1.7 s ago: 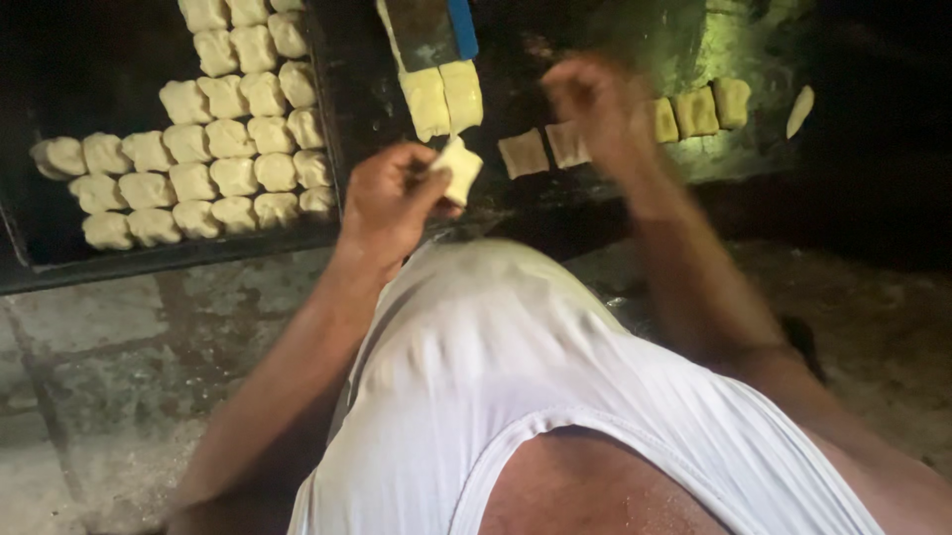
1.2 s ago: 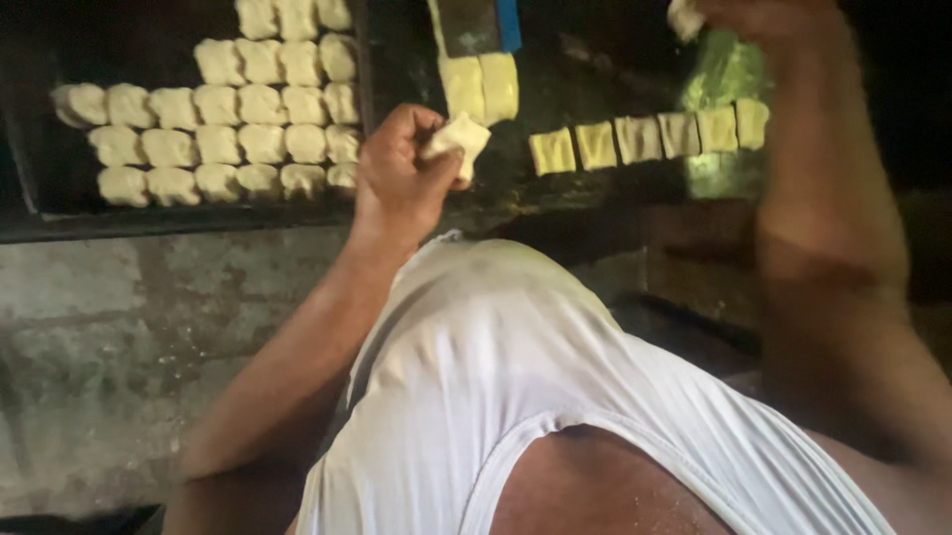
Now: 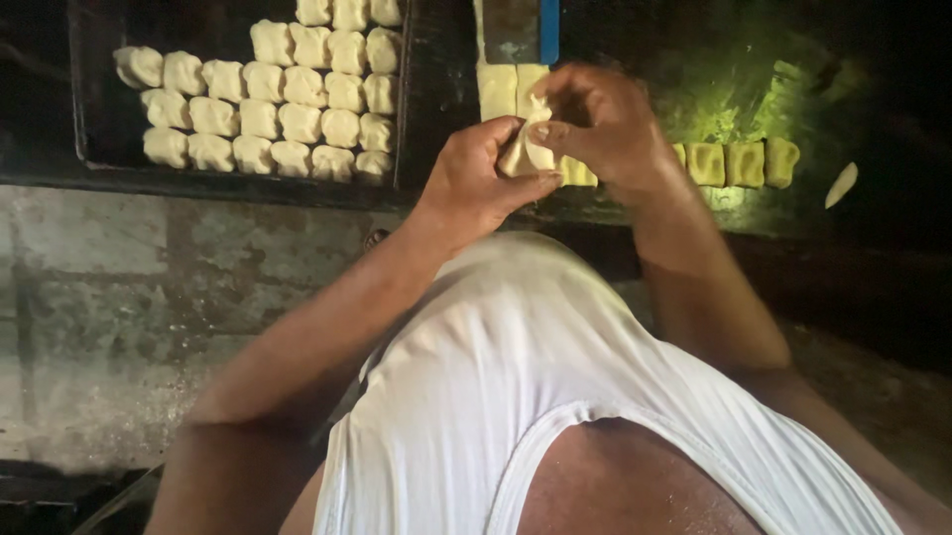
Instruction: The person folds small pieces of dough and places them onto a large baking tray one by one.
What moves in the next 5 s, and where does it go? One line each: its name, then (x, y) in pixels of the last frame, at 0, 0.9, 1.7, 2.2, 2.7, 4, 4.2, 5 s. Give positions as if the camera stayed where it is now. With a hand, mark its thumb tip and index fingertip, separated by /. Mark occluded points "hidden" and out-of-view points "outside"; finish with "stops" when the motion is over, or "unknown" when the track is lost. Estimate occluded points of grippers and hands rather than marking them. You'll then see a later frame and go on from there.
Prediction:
square dough piece: (528, 146) (577, 139) (487, 142) hidden hidden hidden hidden hidden
square dough piece: (579, 172) (579, 172) (579, 172) (579, 172) (579, 172) (534, 154) (560, 160) (616, 151)
left hand: (547, 173)/(537, 162) (562, 154)/(527, 146) (459, 140)/(449, 93) unknown
right hand: (534, 127)/(552, 108) (591, 135)/(598, 121) (464, 148)/(462, 125) unknown

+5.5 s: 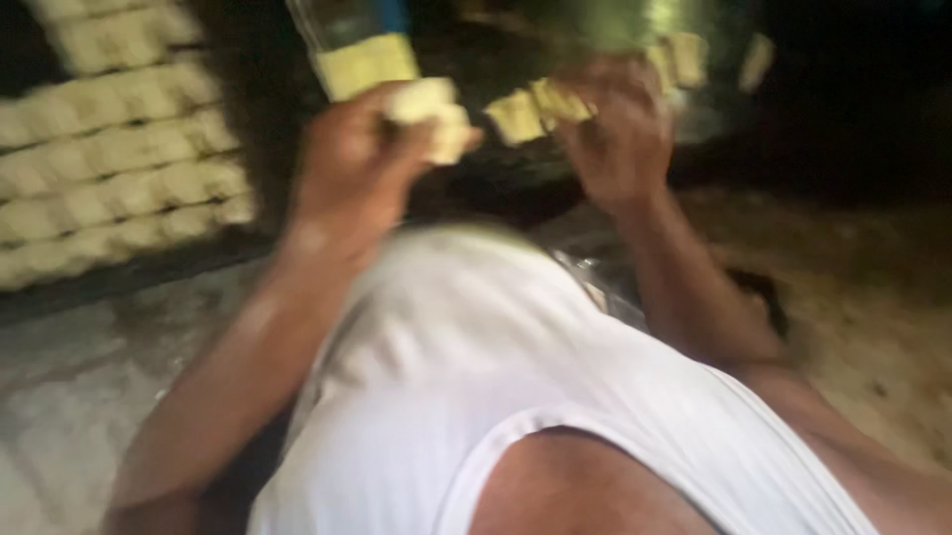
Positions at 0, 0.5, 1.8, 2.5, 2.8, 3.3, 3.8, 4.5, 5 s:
square dough piece: (431, 116) (404, 112) (398, 123) hidden hidden hidden hidden hidden hidden
square dough piece: (515, 116) (515, 116) (515, 116) (515, 116) (515, 116) (549, 114) (281, 114) (312, 110) (384, 135)
thin dough sliver: (756, 62) (591, 41) (415, 179) (415, 179) (415, 179) (415, 179) hidden hidden hidden
left hand: (439, 123)/(446, 101) (416, 120)/(411, 88) (378, 165)/(373, 134) unknown
right hand: (561, 122)/(570, 89) (627, 59)/(617, 41) (386, 142)/(359, 116) unknown

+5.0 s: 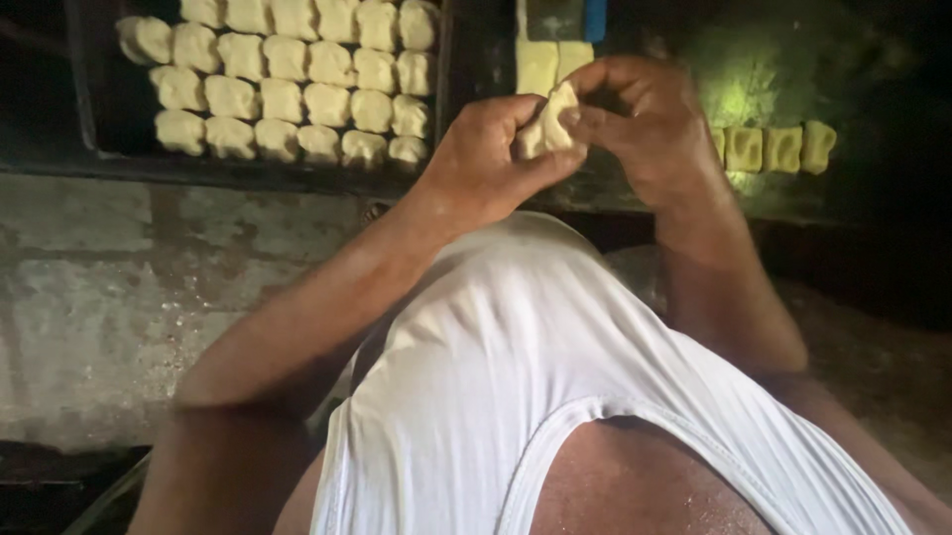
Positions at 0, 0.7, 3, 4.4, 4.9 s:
square dough piece: (550, 123) (591, 119) hidden hidden hidden
square dough piece: (717, 147) (717, 147) (717, 147) (528, 119) (540, 124)
left hand: (563, 156)/(555, 143) (581, 135)/(554, 136) (190, 22)/outside (536, 135)/(537, 126) (538, 140)/(527, 120)
right hand: (565, 117)/(578, 77) (607, 99)/(602, 68) (731, 134)/(725, 112) (530, 101)/(549, 84) (564, 112)/(574, 66)

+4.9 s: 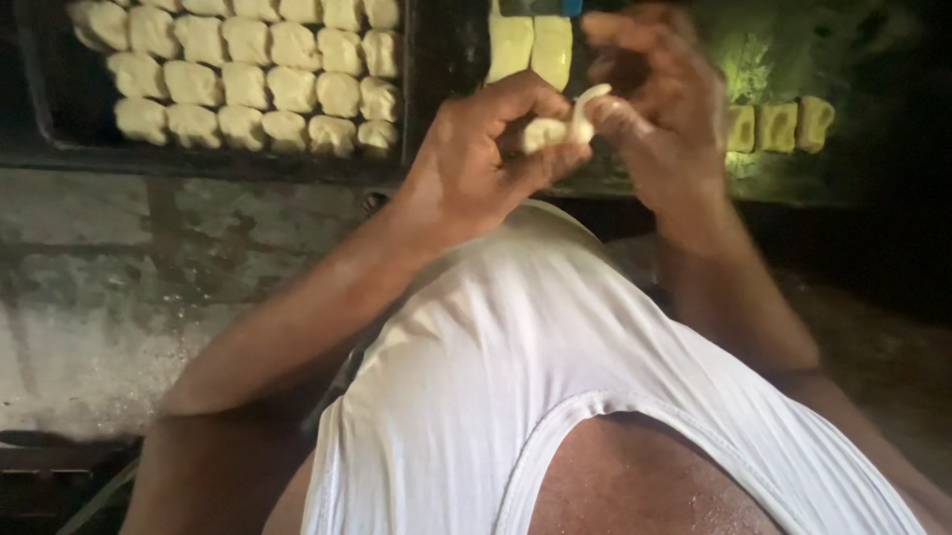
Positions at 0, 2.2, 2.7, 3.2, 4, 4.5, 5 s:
square dough piece: (739, 128) (739, 128) (739, 128) (591, 138) (550, 105) (561, 130) (589, 127)
right hand: (588, 113)/(599, 66) (555, 40)/(556, 5) (829, 131)/(822, 106) (601, 165)/(600, 149) (568, 97)/(585, 61) (547, 169)/(574, 138) (611, 117)/(614, 97)

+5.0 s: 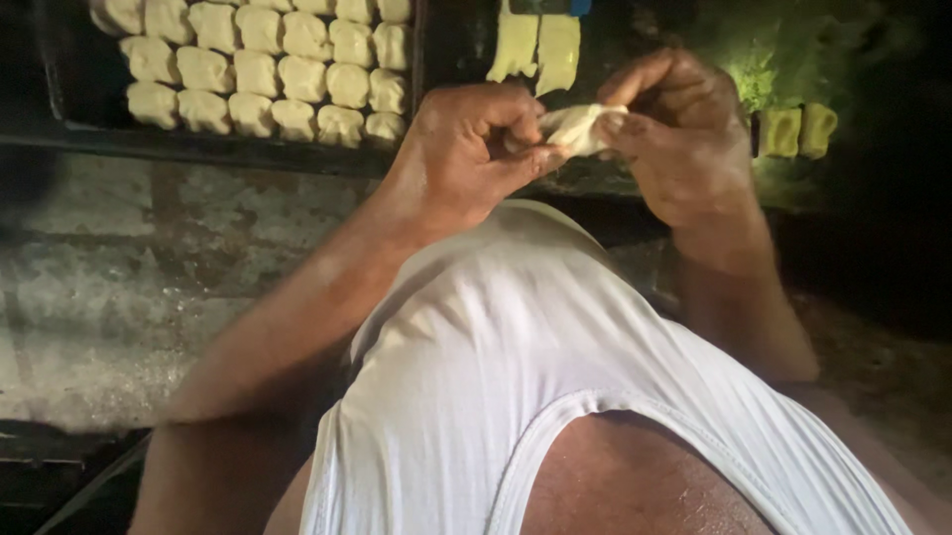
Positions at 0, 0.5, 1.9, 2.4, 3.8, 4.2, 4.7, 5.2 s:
square dough piece: (582, 128) (518, 119) (550, 136) outside hidden hidden hidden hidden
left hand: (561, 157)/(523, 160) (503, 140)/(484, 140) (393, 74)/(373, 24) (259, 21)/(252, 14) unknown
right hand: (608, 116)/(612, 95) (544, 122)/(544, 72) (570, 128)/(564, 105) (543, 33)/outside (739, 133)/(726, 123) (742, 132)/(731, 125) (782, 130)/(768, 128) (834, 137)/(830, 123)

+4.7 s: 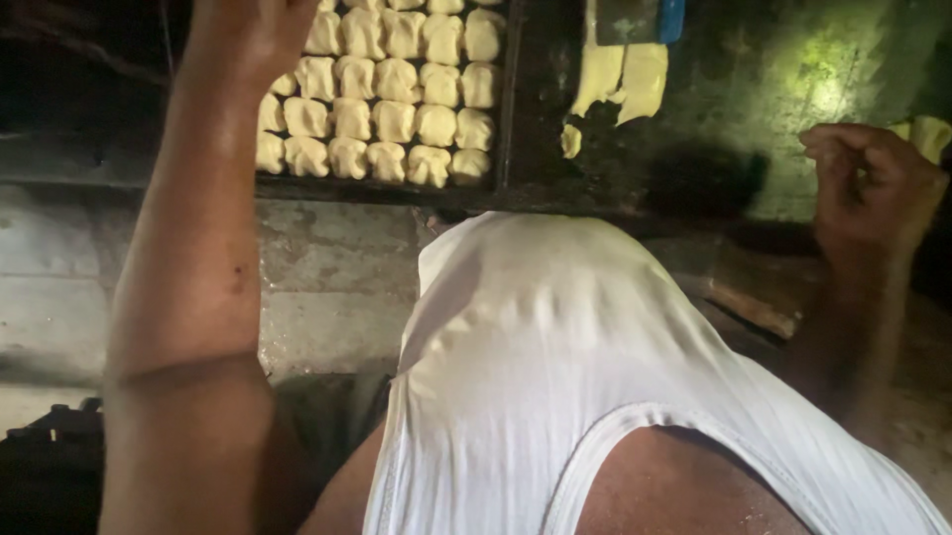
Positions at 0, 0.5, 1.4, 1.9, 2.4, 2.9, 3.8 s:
square dough piece: (844, 152) (844, 152) (656, 177) (620, 177) (661, 184) (606, 152) (618, 135)
right hand: (834, 138)/(818, 136) (889, 143)/(884, 129) (655, 185)/(655, 154) (614, 193)/(616, 175) (639, 153)/(656, 142) (666, 152)/(649, 143) (635, 168)/(632, 140)

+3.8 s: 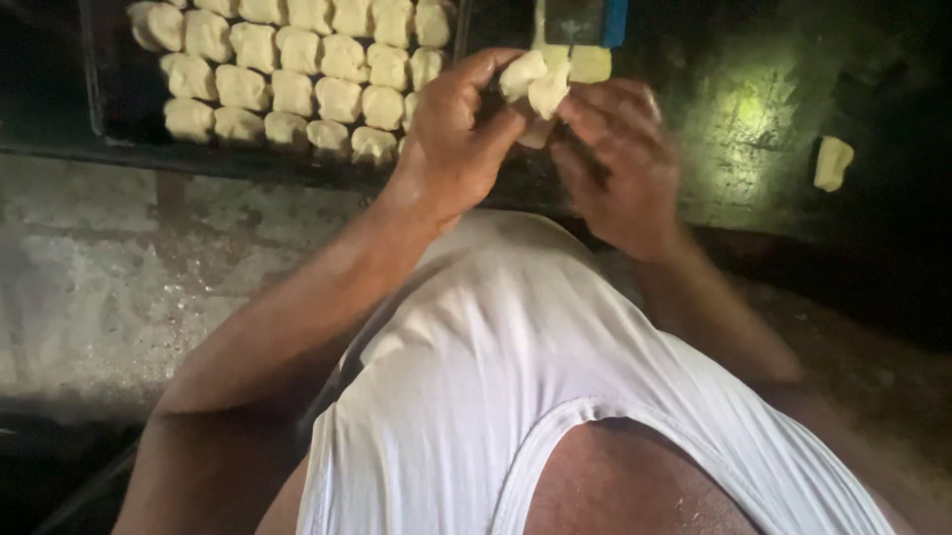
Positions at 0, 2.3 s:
right hand: (573, 137)/(569, 108) (621, 127)/(614, 124)

